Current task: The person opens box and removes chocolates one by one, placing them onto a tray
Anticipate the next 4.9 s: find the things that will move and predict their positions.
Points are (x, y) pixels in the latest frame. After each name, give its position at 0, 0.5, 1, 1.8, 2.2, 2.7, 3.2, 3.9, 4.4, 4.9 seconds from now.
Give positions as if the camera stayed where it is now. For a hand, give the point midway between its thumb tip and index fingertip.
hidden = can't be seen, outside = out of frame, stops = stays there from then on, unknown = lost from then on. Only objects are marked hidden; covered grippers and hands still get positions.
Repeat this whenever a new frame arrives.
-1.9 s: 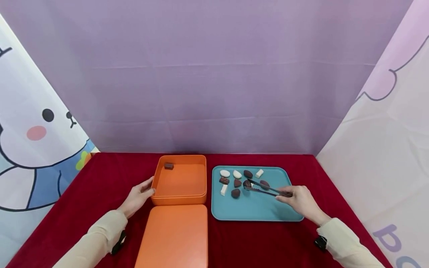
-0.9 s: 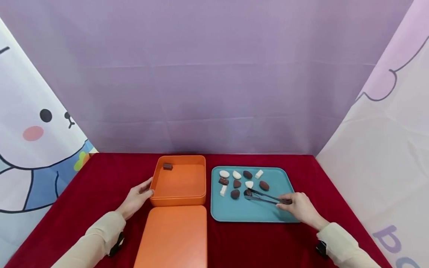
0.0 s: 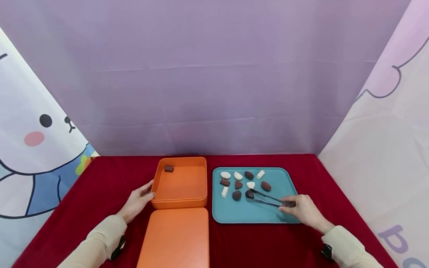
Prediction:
dark brown tongs: (271, 200) (277, 196) (254, 181) (216, 172) (207, 167) (196, 168) (189, 169) (185, 170) stops
right hand: (278, 206) (284, 201) (258, 188) (223, 177) (212, 172) (202, 172) (194, 173) (187, 173) stops

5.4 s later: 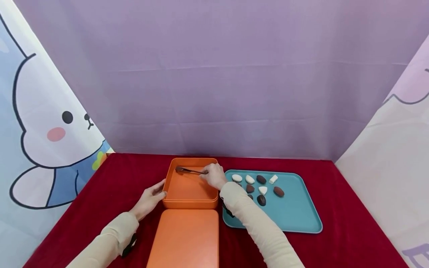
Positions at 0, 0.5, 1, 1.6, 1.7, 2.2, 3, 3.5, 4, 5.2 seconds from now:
dark brown tongs: (194, 172) (194, 172) (199, 173) (222, 175) (227, 177) (250, 183) (283, 194) (297, 203) (300, 206) (303, 212)
brown rectangular chocolate: (180, 170) (179, 169) (181, 170) (199, 171) (205, 172) (228, 176) (259, 185) (272, 194) (275, 198) (277, 200)
right hand: (197, 175) (199, 175) (205, 177) (228, 181) (234, 182) (257, 189) (291, 201) (306, 211) (308, 214) (311, 219)

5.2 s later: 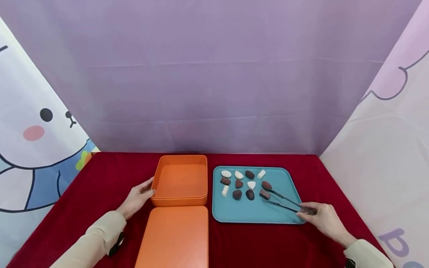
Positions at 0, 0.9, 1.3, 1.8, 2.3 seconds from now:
dark brown tongs: (290, 205) (307, 200) (313, 194) (309, 188) (309, 189)
left hand: (153, 183) (152, 181) (145, 173) (152, 183) (162, 196)
right hand: (297, 212) (313, 208) (317, 201) (311, 196) (312, 196)

